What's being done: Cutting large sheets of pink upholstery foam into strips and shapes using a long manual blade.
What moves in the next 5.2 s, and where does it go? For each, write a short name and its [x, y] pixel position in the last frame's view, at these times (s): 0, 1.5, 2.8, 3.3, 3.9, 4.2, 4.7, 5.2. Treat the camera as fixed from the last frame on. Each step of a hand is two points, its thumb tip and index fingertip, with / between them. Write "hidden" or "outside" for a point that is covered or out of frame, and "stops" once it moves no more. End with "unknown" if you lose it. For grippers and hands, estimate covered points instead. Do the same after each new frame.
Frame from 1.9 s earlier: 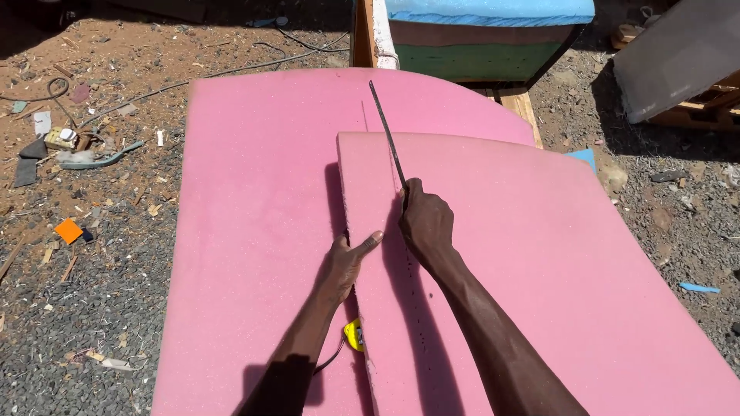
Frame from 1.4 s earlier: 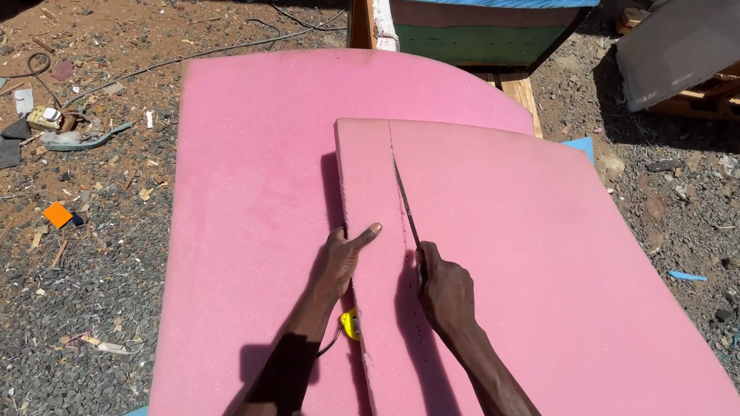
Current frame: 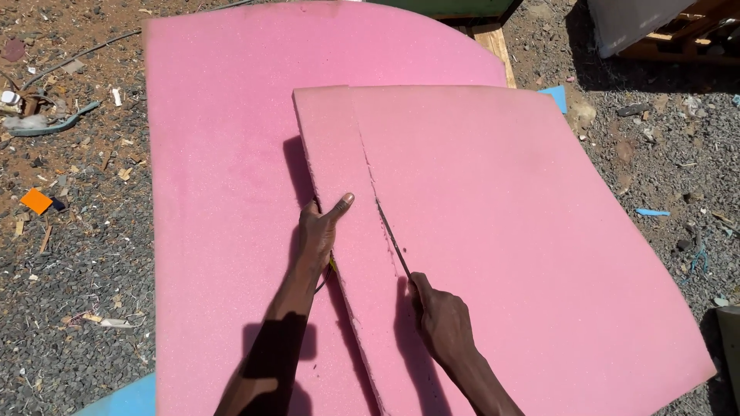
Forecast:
long hacksaw blade: [394, 242] [427, 348] [425, 344] [437, 369] [440, 379] [450, 412] outside outside
light pink foam sheet: [486, 243] [525, 287] [574, 385] [575, 388] [557, 366] [568, 379] [579, 403] outside
long pink foam strip: hidden [361, 279] [402, 361] [398, 364] [389, 343] [394, 350] [397, 373] [395, 396]
left hand: [351, 196]/[311, 197] [333, 201]/[320, 201] [429, 389]/[366, 364] [427, 404]/[366, 378] [414, 371]/[374, 350] [421, 385]/[376, 364] [431, 410]/[377, 382] outside/[366, 398]
right hand: [418, 292]/[414, 288] [454, 406]/[451, 398] [448, 392]/[442, 382] [457, 415]/[456, 412] outside outside outside outside

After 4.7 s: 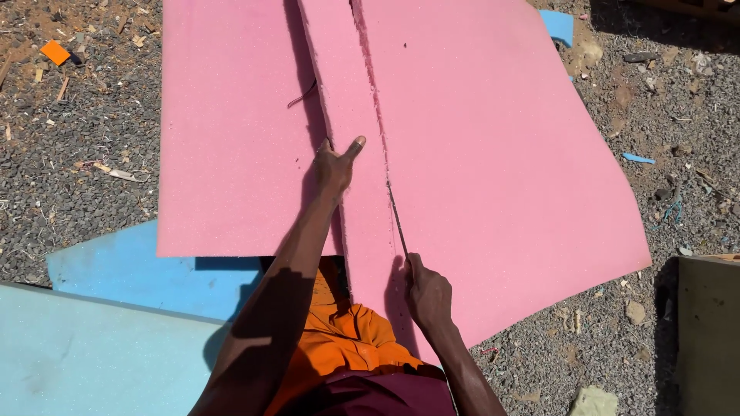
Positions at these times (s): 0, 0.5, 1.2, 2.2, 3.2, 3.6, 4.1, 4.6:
long hacksaw blade: [398, 222] [403, 246] [396, 270] [388, 267] [395, 313] [389, 323] [386, 321] [391, 345]
light pink foam sheet: [495, 150] [493, 152] [489, 161] [484, 176] [468, 163] [468, 174] [466, 184] [458, 183]
long pink foam strip: [353, 121] [347, 129] [345, 143] [345, 157] [332, 137] [334, 160] [335, 170] [336, 169]
left hand: [375, 140]/[337, 145] [369, 139]/[326, 148] [377, 241]/[325, 233] [366, 269]/[345, 256] [364, 257]/[325, 245] [357, 266]/[334, 256] [356, 317]/[336, 303] [362, 312]/[326, 309]
right hand: [410, 267]/[409, 267] [416, 293]/[415, 287] [405, 319]/[409, 324] [398, 307]/[395, 294] [404, 360]/[405, 355] [399, 364]/[395, 360] [394, 354]/[391, 349] [396, 377]/[396, 374]

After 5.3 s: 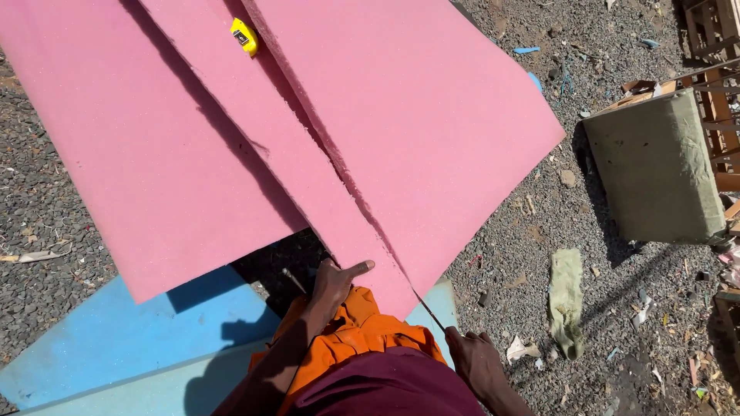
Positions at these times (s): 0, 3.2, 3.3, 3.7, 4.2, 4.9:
long hacksaw blade: [430, 312] hidden [490, 206] [481, 129] [434, 94] [369, 46]
light pink foam sheet: [410, 110] [418, 91] stops
long pink foam strip: [291, 144] [345, 123] [348, 125] [354, 111] [354, 111] [331, 103]
yellow tape measure: [244, 37] [244, 37] [244, 37] [244, 37] [251, 14] [233, 14]
left hand: [372, 261]/[347, 270] [391, 219]/[373, 236] [398, 218]/[375, 234] [264, 97]/[261, 79] [254, 33]/outside outside

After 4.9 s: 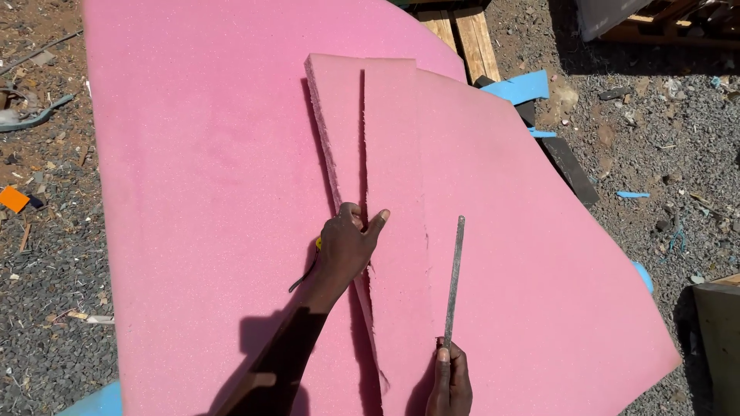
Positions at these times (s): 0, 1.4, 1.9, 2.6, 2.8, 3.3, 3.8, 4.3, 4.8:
long hacksaw blade: [454, 281] [427, 266] [425, 267] [415, 265] [415, 265] [373, 156] [319, 43] [310, 48] [327, 98]
long pink foam strip: [399, 260] [378, 245] [376, 243] [355, 241] [351, 242] [368, 236] [385, 237] [383, 240] [379, 248]
left hand: [386, 211]/[357, 218] [352, 215]/[325, 207] [350, 216]/[322, 206] [345, 215]/[315, 208] [345, 216]/[314, 209] [348, 213]/[314, 190] [346, 216]/[320, 183] [345, 219]/[321, 189] [339, 219]/[315, 187]
right hand: [444, 351]/[435, 344] [429, 334]/[424, 335] [427, 333]/[421, 335] [419, 332]/[410, 333] [419, 331]/[412, 328] [376, 236]/[376, 237] [340, 99]/[345, 106] [334, 99]/[339, 101] [344, 147]/[342, 128]

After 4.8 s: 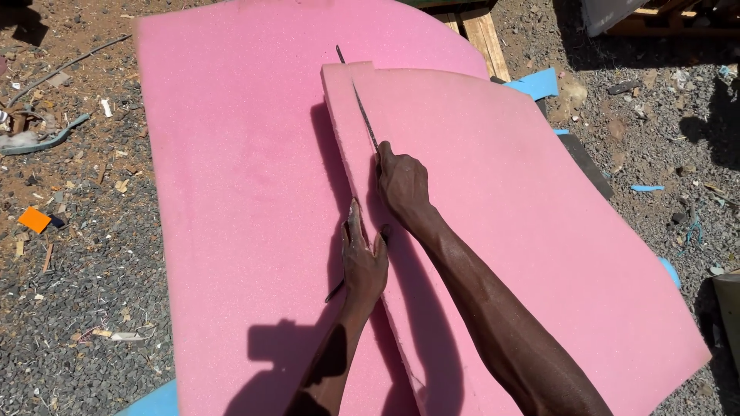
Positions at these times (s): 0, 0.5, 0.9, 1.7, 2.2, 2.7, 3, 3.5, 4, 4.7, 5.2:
long hacksaw blade: [363, 110] [355, 97] [360, 123] [378, 150] [409, 226] [422, 239] [441, 226] [521, 8] [461, 162] [445, 174] [446, 192]
long pink foam strip: [405, 254] [399, 241] [396, 242] [384, 234] [401, 249] [409, 242] [429, 230] [482, 208] [454, 260] [444, 260] [444, 265]
left hand: [380, 229]/[354, 198] [363, 144]/[341, 144] [357, 148]/[341, 152] [357, 138]/[333, 139] [369, 153]/[352, 154] [379, 125]/[370, 127] [404, 183]/[382, 181] [491, 93]/[450, 93] [445, 200]/[423, 192] [437, 208]/[418, 197] [439, 209]/[421, 199]
right hand: [381, 157]/[378, 138] [377, 148]/[377, 138] [377, 157]/[374, 154] [390, 182]/[389, 175] [423, 268]/[422, 262] [433, 275]/[432, 270] [448, 261]/[451, 266] [539, 52]/[524, 71] [456, 185]/[462, 192] [448, 202]/[451, 207] [450, 220]/[451, 224]

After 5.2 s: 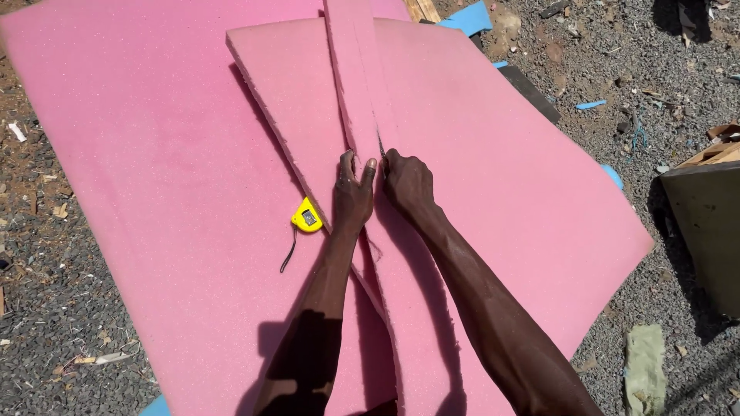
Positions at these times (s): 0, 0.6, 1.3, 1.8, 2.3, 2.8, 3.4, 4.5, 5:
long hacksaw blade: [380, 142] [384, 161] [395, 210] [412, 233] [398, 226] [397, 248] [390, 247] [402, 272] [401, 279]
long pink foam strip: [391, 214] [388, 212] [393, 210] [392, 212] [394, 218] [394, 226] [386, 225] [398, 241] [392, 237]
left hand: [373, 159]/[357, 154] [374, 160]/[357, 157] [373, 159]/[356, 159] [372, 158]/[355, 168] [386, 215]/[362, 216] [386, 224]/[364, 220] [378, 217]/[357, 214] [403, 258]/[377, 257] [393, 252]/[367, 248]
right hand: [390, 169]/[392, 173] [395, 186]/[392, 185] [414, 247]/[412, 247] [424, 274]/[426, 285] [411, 260]/[407, 269] [407, 271]/[400, 282] [401, 280]/[397, 277] [408, 298]/[407, 300] [408, 301]/[400, 314]

